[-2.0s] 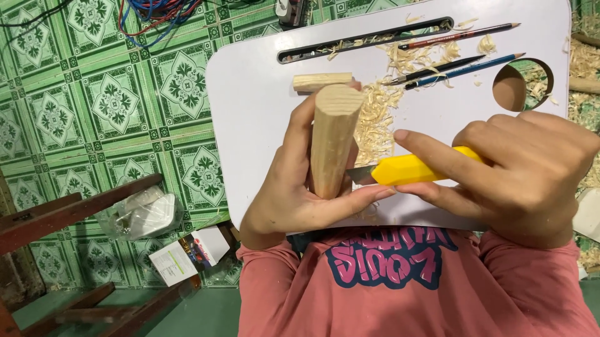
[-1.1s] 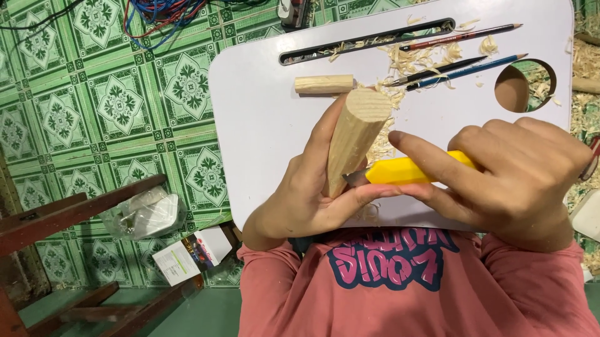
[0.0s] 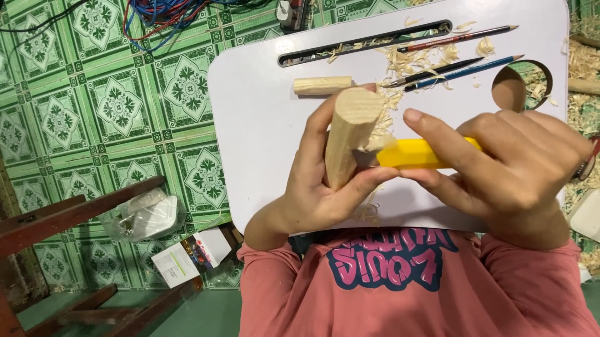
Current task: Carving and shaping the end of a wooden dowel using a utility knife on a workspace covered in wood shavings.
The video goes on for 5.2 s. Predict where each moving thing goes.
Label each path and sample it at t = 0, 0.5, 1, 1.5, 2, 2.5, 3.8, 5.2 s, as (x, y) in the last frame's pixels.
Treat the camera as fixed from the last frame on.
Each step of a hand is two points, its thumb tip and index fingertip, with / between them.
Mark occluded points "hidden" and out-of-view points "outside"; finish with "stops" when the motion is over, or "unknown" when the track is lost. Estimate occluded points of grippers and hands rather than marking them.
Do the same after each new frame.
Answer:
long thick wooden dowel: (350, 135) (354, 147) (348, 143) (349, 143) (340, 141) (351, 154) (361, 144) (347, 144)
yellow utility knife: (421, 154) (413, 168) (420, 151) (414, 156) (413, 145) (439, 140) (422, 160) (430, 137)
left hand: (385, 174)/(353, 94) (387, 191)/(357, 99) (388, 169)/(345, 98) (389, 173)/(368, 93) (383, 158)/(359, 107) (396, 195)/(372, 103) (399, 175)/(380, 84) (390, 155)/(374, 108)
right hand: (401, 175)/(410, 113) (408, 181)/(398, 130) (404, 170)/(416, 111) (399, 174)/(402, 117) (396, 163)/(405, 105) (418, 161)/(429, 98) (410, 173)/(415, 130) (419, 161)/(425, 98)

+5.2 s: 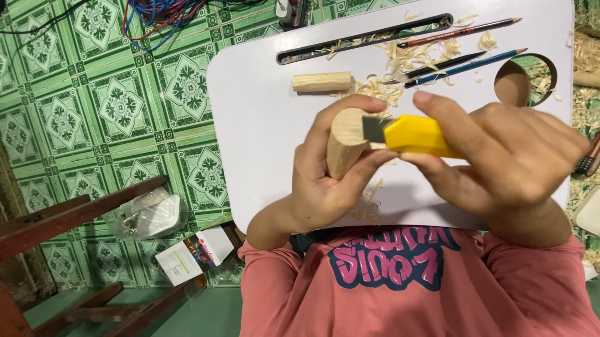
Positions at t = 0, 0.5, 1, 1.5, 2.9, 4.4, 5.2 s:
long thick wooden dowel: (344, 143) (340, 129) (370, 150) (366, 134) (348, 136) (337, 142) (362, 147)
yellow utility knife: (428, 136) (414, 168) (423, 183) (415, 168) (414, 157) (430, 159) (420, 176)
left hand: (388, 155)/(370, 107) (314, 143)/(362, 94) (404, 208)/(390, 114) (397, 190)/(374, 108) (390, 177)/(353, 114) (365, 174)/(363, 113) (391, 202)/(361, 114)
right hand: (417, 160)/(424, 95) (404, 178)/(404, 137) (414, 201)/(413, 160) (405, 183)/(404, 140) (403, 177)/(403, 124) (420, 162)/(424, 124) (415, 201)/(410, 148)

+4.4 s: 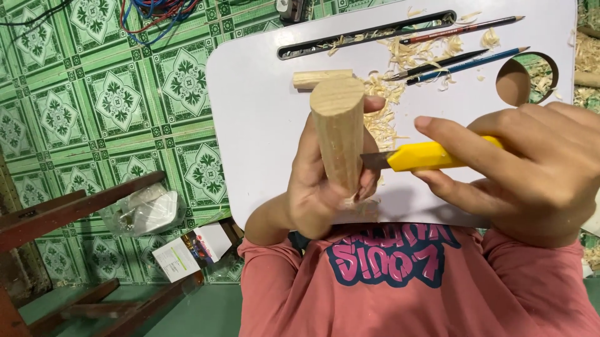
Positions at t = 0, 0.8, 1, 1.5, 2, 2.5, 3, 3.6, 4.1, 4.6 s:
long thick wooden dowel: (339, 137) (364, 143) (369, 143) (364, 142) (370, 137) (363, 133) (373, 134) (366, 127) (373, 132) (356, 139)
yellow utility knife: (432, 155) (422, 172) (425, 170) (421, 171) (420, 165) (432, 152) (418, 172) (417, 166) (420, 160) (424, 164)
left hand: (367, 169)/(365, 107) (392, 198)/(364, 108) (397, 196)/(366, 108) (390, 198)/(358, 103) (393, 192)/(366, 98) (398, 174)/(355, 99) (396, 196)/(369, 96) (400, 185)/(366, 82) (396, 180)/(366, 96) (401, 183)/(374, 82)
right hand: (422, 158)/(426, 120) (416, 197)/(411, 144) (425, 194)/(419, 140) (418, 191)/(410, 143) (418, 183)/(413, 138) (431, 175)/(427, 112) (414, 186)/(409, 143) (411, 181)/(407, 137) (412, 177)/(413, 130) (412, 176)/(416, 134)

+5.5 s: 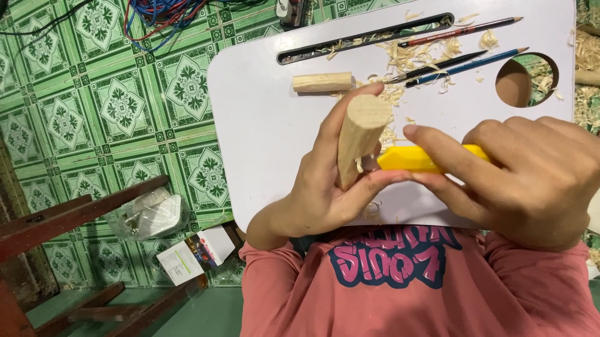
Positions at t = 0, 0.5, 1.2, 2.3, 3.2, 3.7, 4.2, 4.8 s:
long thick wooden dowel: (359, 139) (361, 137) (336, 149) (355, 154) (349, 162) (355, 159) (357, 169) (356, 176)
yellow utility knife: (421, 159) (423, 155) (444, 164) (457, 160) (412, 180) (423, 178) (411, 194) (418, 190)
left hand: (399, 179)/(368, 93) (399, 176)/(378, 79) (377, 183)/(361, 91) (394, 209)/(379, 94) (389, 201)/(369, 125) (401, 195)/(381, 122) (390, 215)/(371, 127) (399, 213)/(374, 142)
right hand: (406, 174)/(412, 127) (413, 160)/(413, 126) (432, 185)/(442, 129) (456, 179)/(451, 125) (390, 203)/(394, 153) (415, 205)/(412, 154) (404, 211)/(399, 170) (410, 210)/(401, 165)

